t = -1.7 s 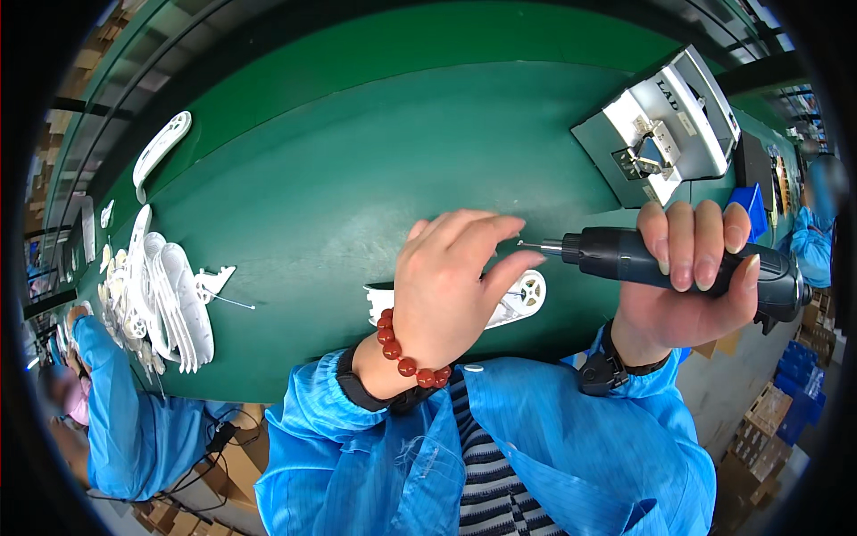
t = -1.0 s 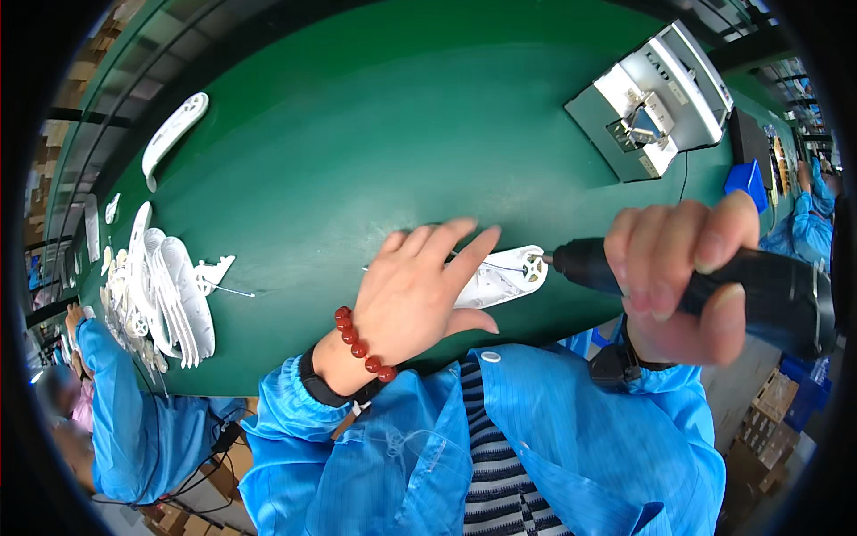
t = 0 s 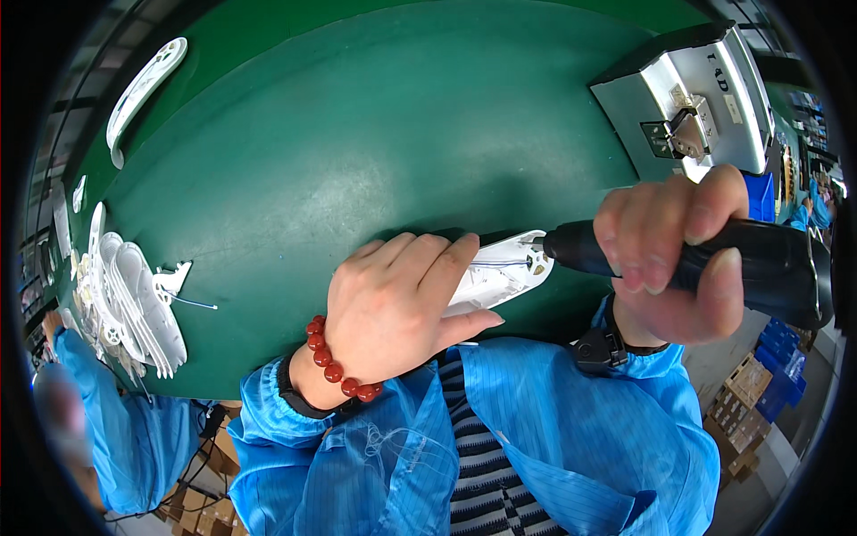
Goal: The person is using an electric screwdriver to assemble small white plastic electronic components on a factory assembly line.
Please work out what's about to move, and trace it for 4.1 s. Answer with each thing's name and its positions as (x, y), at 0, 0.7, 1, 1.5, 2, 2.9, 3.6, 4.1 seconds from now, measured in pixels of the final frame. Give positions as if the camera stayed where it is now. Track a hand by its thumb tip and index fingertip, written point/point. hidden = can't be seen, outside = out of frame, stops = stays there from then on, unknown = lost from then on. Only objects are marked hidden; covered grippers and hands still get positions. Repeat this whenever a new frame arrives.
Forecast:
black electric screwdriver: (690, 259) (780, 257) (805, 209) (812, 210) (704, 336) (688, 346) (767, 157) (812, 314)
white curved plastic shell with wire: (466, 276) (457, 246) (453, 239) (453, 238) (453, 254) (455, 253) (451, 267) (451, 267)
white curved plastic shell with wire: (139, 92) (139, 92) (139, 92) (139, 92) (139, 92) (139, 92) (139, 92) outside
left hand: (482, 317)/(470, 245) (458, 291)/(445, 212) (450, 285)/(433, 202) (450, 284)/(438, 200) (462, 290)/(458, 212) (460, 286)/(460, 210) (678, 117)/(628, 44) outside
right hand: (737, 270)/(703, 228) (833, 287)/(812, 255) (828, 197)/(806, 189) (814, 168)/(795, 168) (736, 392)/(725, 322) (657, 392)/(663, 321) (772, 117)/(755, 110) unknown

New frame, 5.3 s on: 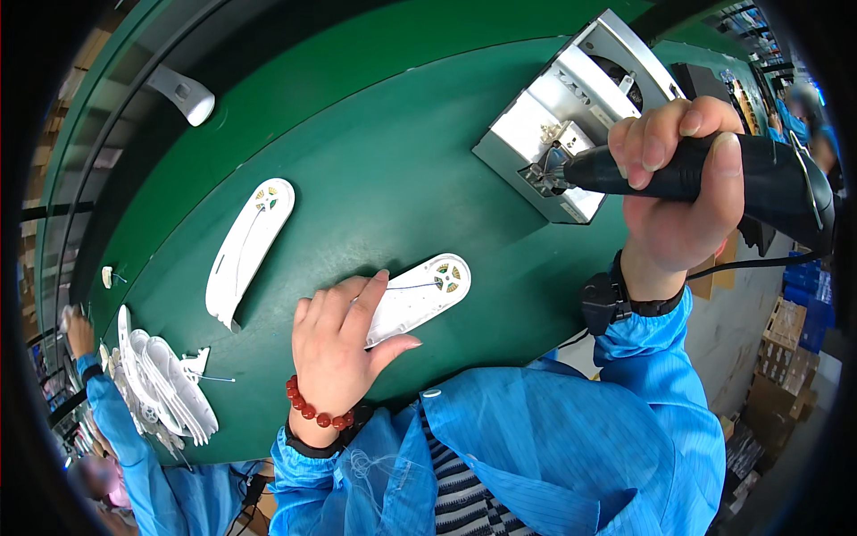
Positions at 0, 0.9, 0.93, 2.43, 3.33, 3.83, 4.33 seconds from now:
black electric screwdriver: (699, 172) (503, 266) (498, 265) (709, 213) (688, 207) (546, 271) (551, 272)
white curved plastic shell with wire: (395, 304) (397, 296) (395, 297) (316, 88) stops
white curved plastic shell with wire: (182, 92) hidden hidden (266, 23) (354, 227) (356, 322) (366, 310)
left hand: (414, 345)/(380, 278) (432, 318)/(394, 260) (432, 318)/(393, 260) (255, 50)/(264, 37) (323, 215)/(349, 154) (393, 308)/(401, 272) (413, 306)/(409, 271)
right hand: (725, 139)/(693, 121) (587, 295)/(515, 236) (575, 287)/(507, 232) (773, 230)/(736, 178) (699, 190)/(671, 163) (570, 293)/(519, 236) (498, 322)/(491, 255)

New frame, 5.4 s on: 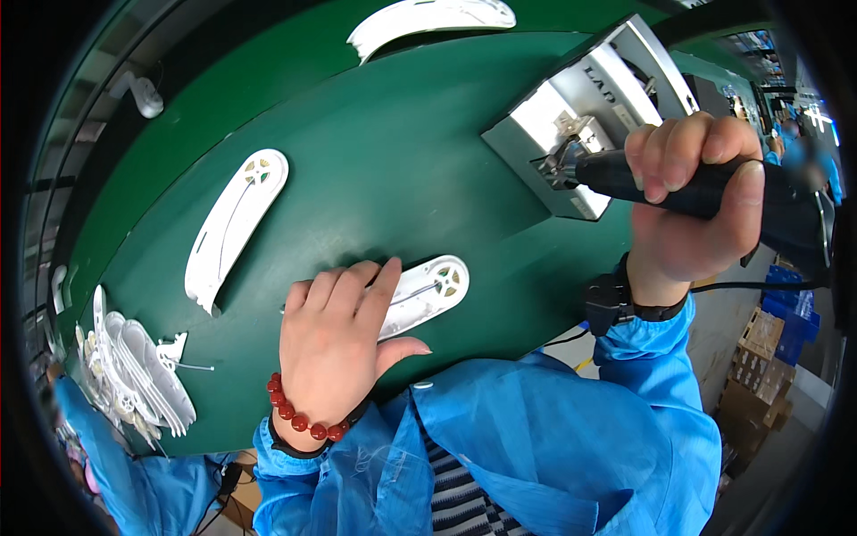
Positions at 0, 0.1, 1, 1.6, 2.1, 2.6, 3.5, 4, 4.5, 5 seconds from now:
black electric screwdriver: (703, 190) (671, 217) (587, 313) (686, 294) (714, 188) (716, 188) (549, 269) (522, 249) (538, 233) (524, 244)
white curved plastic shell with wire: (384, 300) (384, 299) (391, 293) (395, 289) (396, 286) (395, 288) (368, 299) (375, 296) stops
right hand: (756, 179)/(718, 147) (739, 217)/(692, 181) (597, 399)/(575, 310) (733, 396)/(728, 294) (773, 188)/(735, 148) (775, 178)/(740, 145) (660, 312)/(579, 247) (589, 225)/(501, 209) (578, 199)/(496, 195) (557, 222)/(482, 203)

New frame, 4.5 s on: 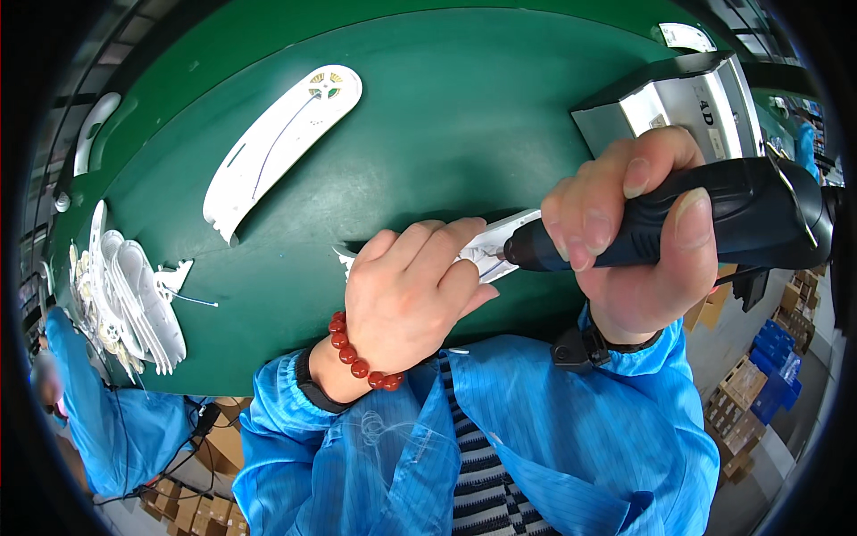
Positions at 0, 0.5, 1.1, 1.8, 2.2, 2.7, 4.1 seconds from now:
black electric screwdriver: (669, 224) (663, 230) (639, 348) (794, 238) hidden hidden (785, 235)
white curved plastic shell with wire: (279, 146) (279, 146) (279, 146) (279, 146) (279, 146) (279, 146) (387, 221)
white curved plastic shell with wire: (453, 255) (449, 254) (440, 248) outside outside stops
white curved plastic shell with wire: outside outside outside outside outside (158, 28) (432, 358)
left hand: (479, 294)/(446, 283) (479, 294)/(448, 281) (473, 286)/(447, 272) (396, 18)/outside outside (179, 34)/(174, 13) (390, 298)/(396, 233)
right hand: (714, 204)/(632, 177) (704, 219)/(622, 180) (602, 432)/(615, 326) unknown

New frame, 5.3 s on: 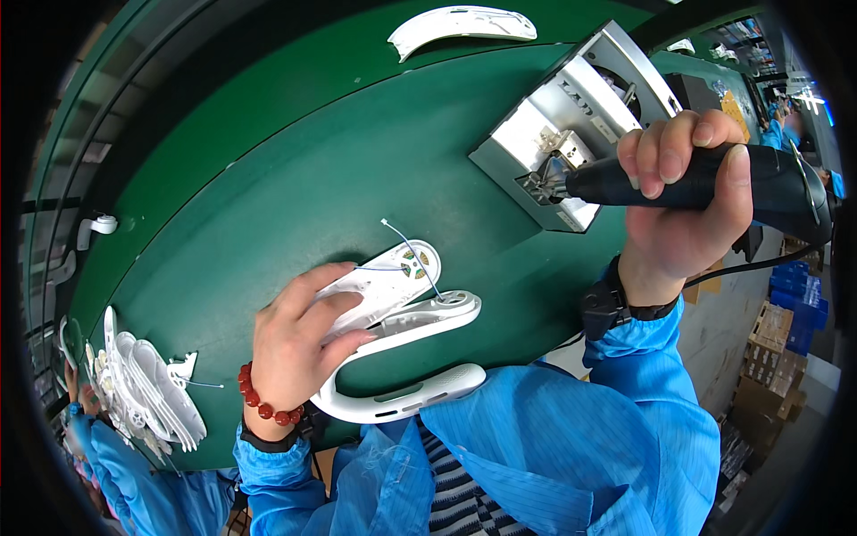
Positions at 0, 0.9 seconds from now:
black electric screwdriver: (699, 181) (478, 262)
white curved plastic shell with wire: (364, 291) (309, 273)
left hand: (364, 339)/(352, 304) (389, 288)/(377, 281)
right hand: (740, 156)/(707, 133) (729, 216)/(554, 180)

